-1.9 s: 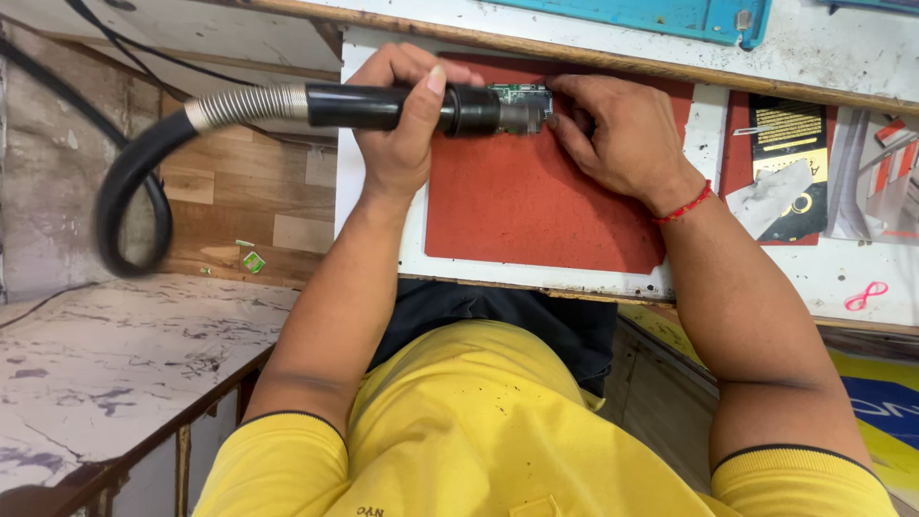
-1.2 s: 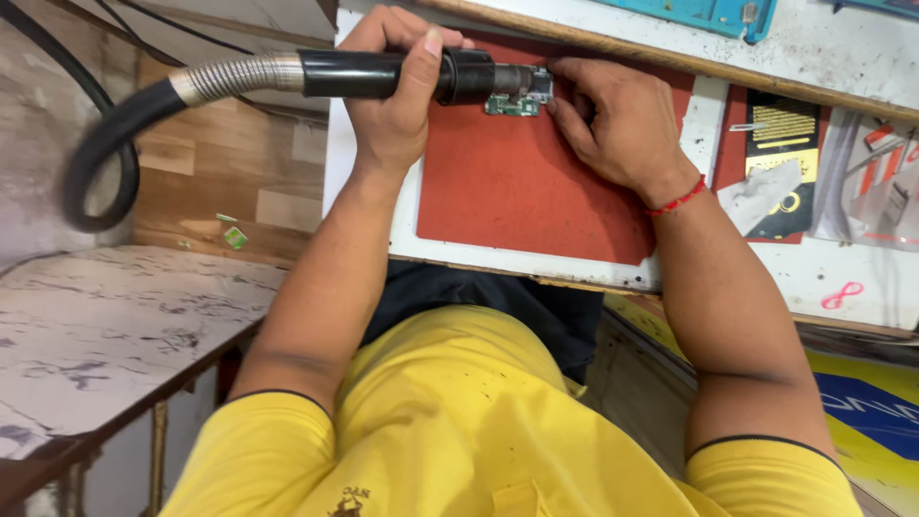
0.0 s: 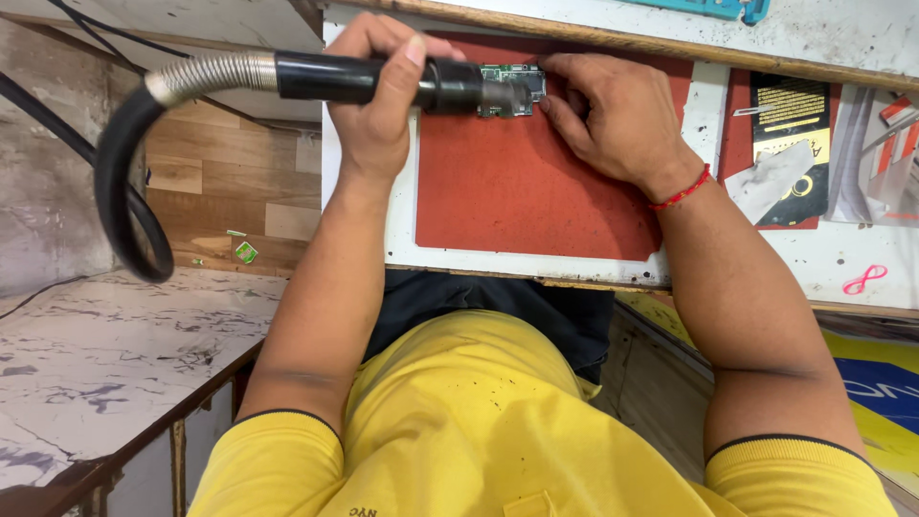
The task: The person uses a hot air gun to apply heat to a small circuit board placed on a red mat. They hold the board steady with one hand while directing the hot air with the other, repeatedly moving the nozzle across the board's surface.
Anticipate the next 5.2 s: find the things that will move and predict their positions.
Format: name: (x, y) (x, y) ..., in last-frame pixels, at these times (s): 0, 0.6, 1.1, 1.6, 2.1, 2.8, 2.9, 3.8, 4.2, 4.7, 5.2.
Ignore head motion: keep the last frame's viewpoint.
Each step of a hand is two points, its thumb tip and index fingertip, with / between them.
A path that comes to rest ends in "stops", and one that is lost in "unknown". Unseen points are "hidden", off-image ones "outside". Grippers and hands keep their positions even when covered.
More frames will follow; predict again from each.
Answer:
black hot air gun with hose: (370, 82) (384, 79) (369, 79) (388, 89) (373, 82) (387, 97) (376, 88) (383, 92) (385, 101) (382, 91) (382, 86)
left hand: (413, 45)/(410, 67) (428, 43)/(424, 61) (415, 40)/(416, 59) (426, 46)/(420, 64) (419, 30)/(412, 50) (439, 44)/(427, 67) (417, 19)/(411, 44) (425, 53)/(417, 72) (432, 66)/(423, 80) (424, 52)/(417, 68) (419, 41)/(417, 53)

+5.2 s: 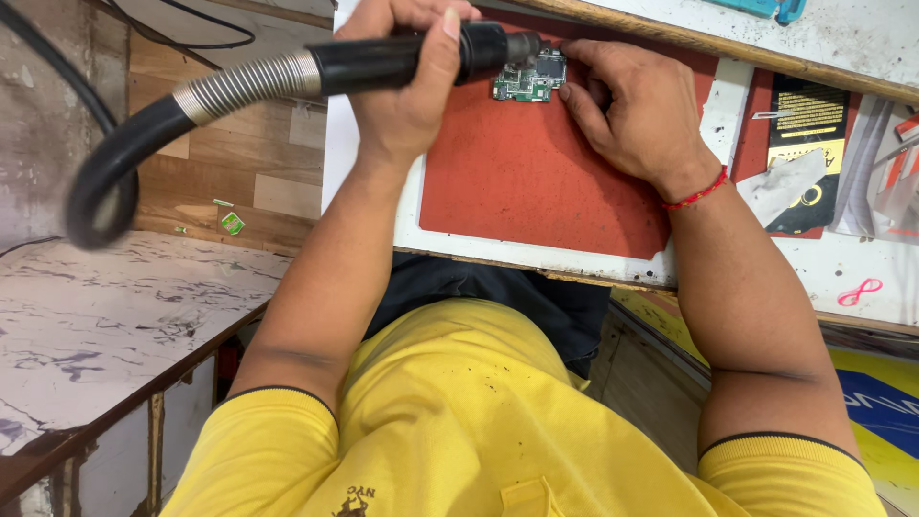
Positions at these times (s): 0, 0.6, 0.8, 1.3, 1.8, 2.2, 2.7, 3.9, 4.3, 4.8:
left hand: (448, 15)/(443, 28) (454, 26)/(443, 40) (459, 33)/(450, 47) (456, 30)/(443, 46) outside/(435, 13) (464, 11)/(450, 34) outside/(448, 20) outside/(444, 12) (464, 21)/(449, 43) (451, 12)/(444, 38)

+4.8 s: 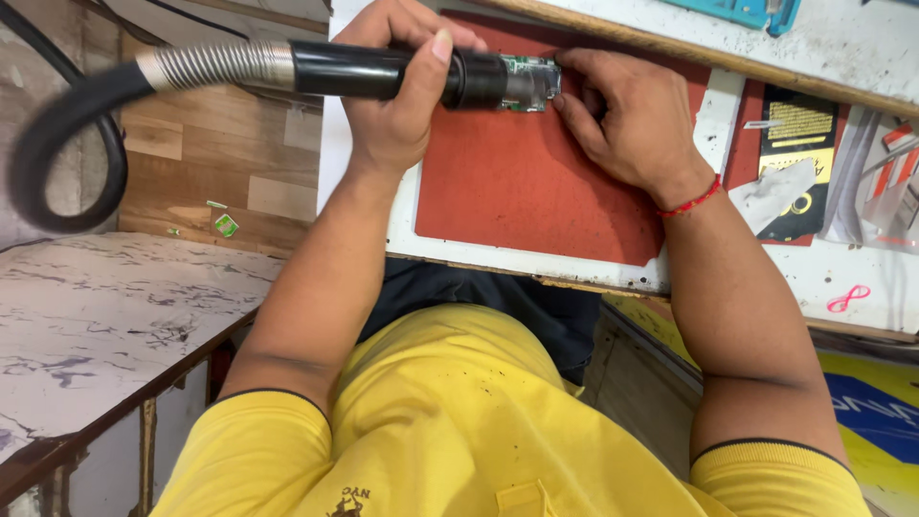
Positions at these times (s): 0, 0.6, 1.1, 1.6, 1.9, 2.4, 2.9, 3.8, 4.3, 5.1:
black hot air gun with hose: (393, 75) (400, 69) (403, 65) (401, 78) (409, 83) (403, 100) (390, 120) (390, 120) (381, 110) (396, 75)
small green circuit board: (526, 82) (528, 81) (530, 83) (525, 82) (530, 82) (519, 99) (520, 124) (520, 118) (508, 107) (525, 83)
left hand: (450, 19)/(442, 44) (462, 21)/(451, 44) (462, 10)/(452, 38) (463, 27)/(447, 50) (469, 30)/(453, 56) (456, 40)/(446, 63) (426, 65)/(420, 81) (442, 73)/(440, 97) (427, 71)/(425, 82) (446, 19)/(440, 42)
right hand: (563, 100)/(565, 58) (564, 99)/(564, 58) (566, 98)/(564, 57) (561, 99)/(562, 58) (565, 101)/(564, 60) (555, 118)/(558, 80) (559, 141)/(560, 104) (560, 138)/(559, 98) (549, 127)/(550, 88) (561, 101)/(557, 62)

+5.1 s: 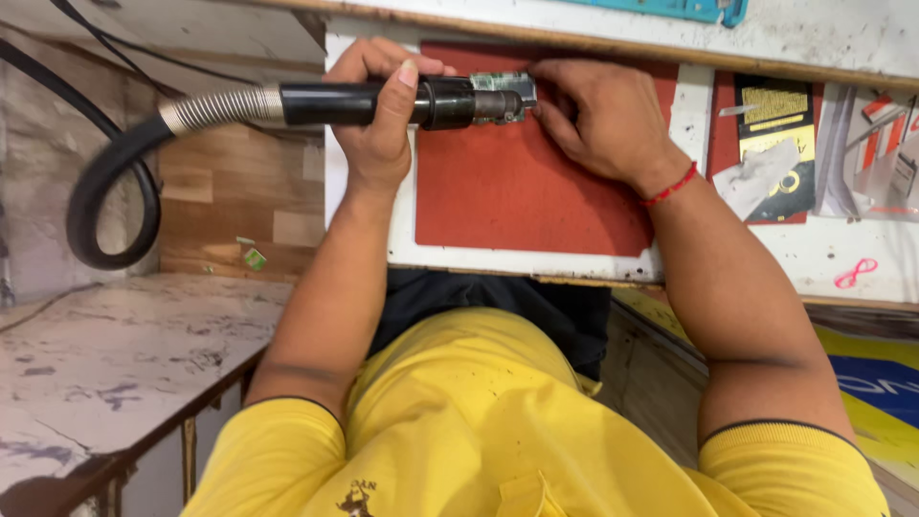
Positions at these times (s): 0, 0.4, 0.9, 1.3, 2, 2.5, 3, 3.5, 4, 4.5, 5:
black hot air gun with hose: (373, 103) (377, 91) (365, 79) (365, 84) (364, 89) (356, 89) (371, 100) (366, 97) (361, 91) (362, 99) (369, 102)
left hand: (410, 48)/(410, 68) (414, 45)/(414, 67) (393, 39)/(397, 65) (402, 58)/(402, 82) (401, 49)/(398, 68) (397, 53)/(391, 75) (419, 70)/(410, 86) (407, 65)/(401, 80) (410, 37)/(400, 59) (412, 63)/(404, 82) (412, 59)/(406, 76)

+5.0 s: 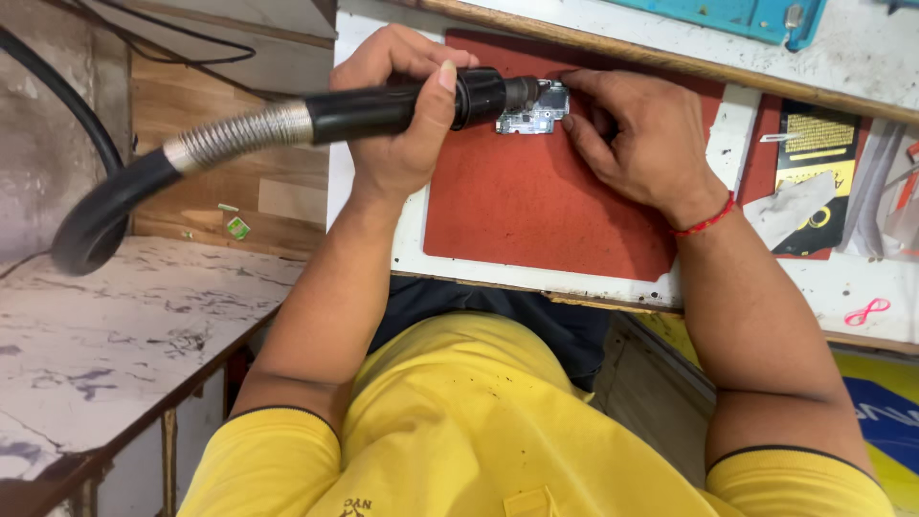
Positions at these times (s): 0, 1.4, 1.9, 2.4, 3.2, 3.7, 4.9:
black hot air gun with hose: (402, 108) (428, 141) hidden hidden (109, 38) stops
small green circuit board: (533, 108) (565, 119) stops
left hand: (450, 59)/(439, 75) (330, 156)/(335, 129) unknown
right hand: (571, 118)/(566, 80) (559, 170)/(606, 98) (596, 170)/(677, 105) (609, 168)/(684, 116) (589, 282)/(648, 236) (556, 295)/(600, 250) (638, 184)/(687, 128)

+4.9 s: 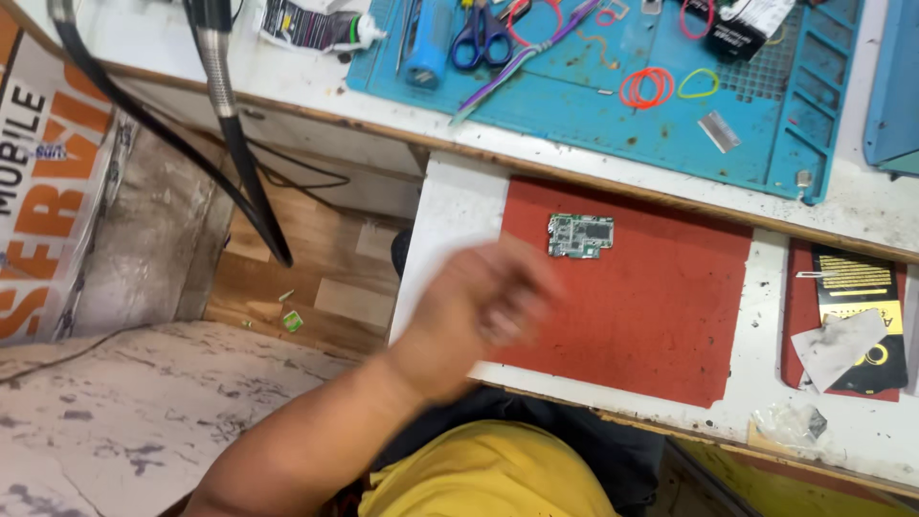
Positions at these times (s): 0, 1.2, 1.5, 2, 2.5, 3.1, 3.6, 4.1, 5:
black hot air gun with hose: (208, 11) outside outside (622, 225) (502, 193) (527, 181) (513, 174) (492, 161) (494, 177)
small green circuit board: (580, 236) (580, 236) (580, 236) (580, 236) (580, 236) (598, 199) (599, 191) (590, 211) (590, 213)
left hand: (497, 247)/(541, 291) outside (201, 25)/(236, 29) (601, 218)/(582, 180) (484, 161)/(486, 179) (518, 155)/(517, 177) (575, 190)/(579, 171) (544, 157)/(546, 162) (556, 173)/(552, 173)
right hand: (649, 313)/(695, 268) (616, 277)/(632, 265) (620, 300)/(642, 274) (586, 266)/(618, 194) (642, 267)/(649, 209) (587, 256)/(619, 170) (600, 251)/(626, 172) (627, 228)/(629, 189) (624, 229)/(626, 190)

